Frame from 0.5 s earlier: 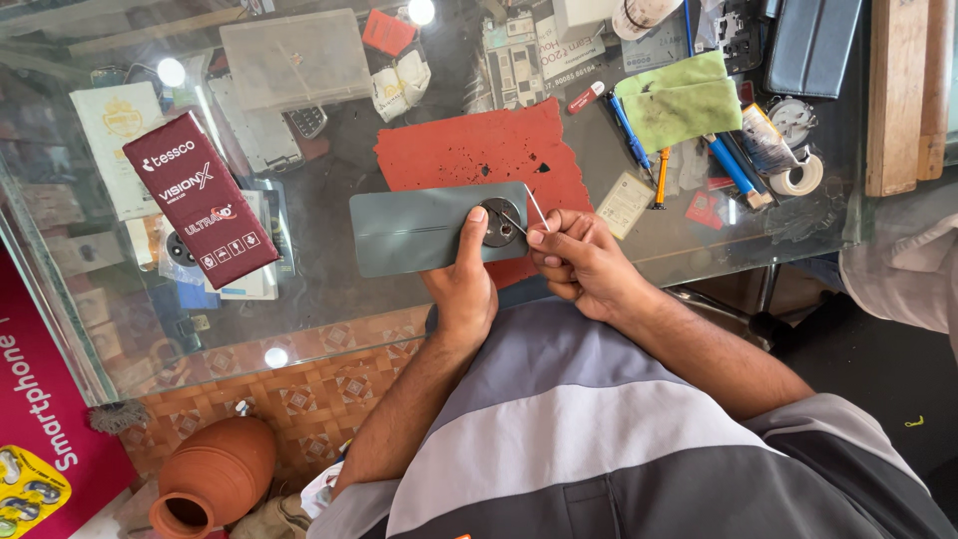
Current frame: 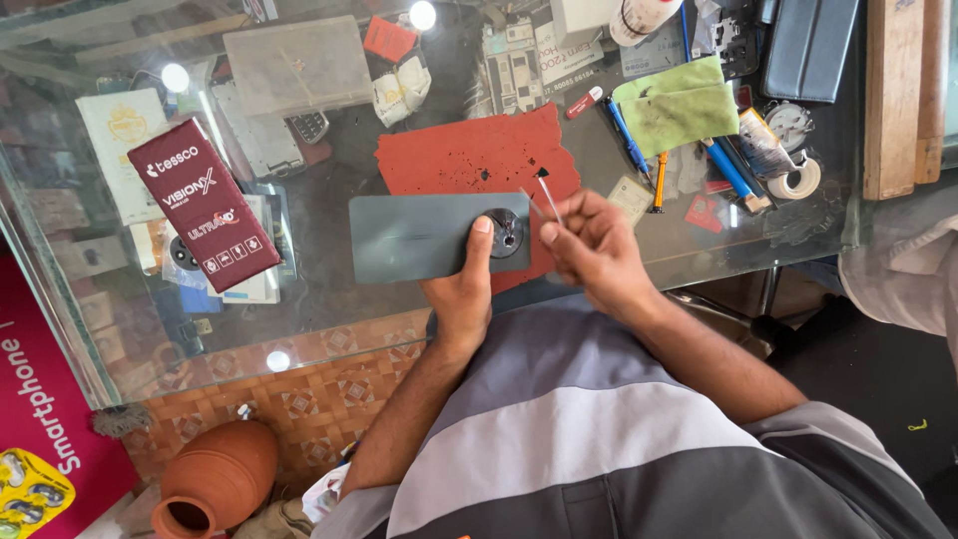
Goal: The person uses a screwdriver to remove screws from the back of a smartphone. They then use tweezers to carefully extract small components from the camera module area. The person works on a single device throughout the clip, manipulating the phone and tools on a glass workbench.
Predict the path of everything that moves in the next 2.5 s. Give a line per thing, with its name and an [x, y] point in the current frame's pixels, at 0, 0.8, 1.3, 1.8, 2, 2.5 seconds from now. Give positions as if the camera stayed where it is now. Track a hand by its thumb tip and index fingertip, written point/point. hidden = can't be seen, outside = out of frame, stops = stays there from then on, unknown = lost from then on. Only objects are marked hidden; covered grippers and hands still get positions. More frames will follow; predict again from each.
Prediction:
grey-green smartphone: [440, 237] [481, 245] [452, 237] [437, 220] [414, 216] [399, 217]
metal tweezers: [557, 222] [533, 233] [590, 161] [584, 184] [582, 171] [541, 170]
left hand: [481, 225]/[473, 218] [518, 234]/[521, 234] [482, 239]/[483, 235] [468, 224]/[450, 200] [450, 216]/[428, 195] [437, 216]/[430, 202]
right hand: [546, 226]/[550, 219] [537, 236]/[540, 224] [587, 171]/[582, 157] [582, 201]/[586, 184] [576, 182]/[580, 167] [539, 177]/[549, 166]

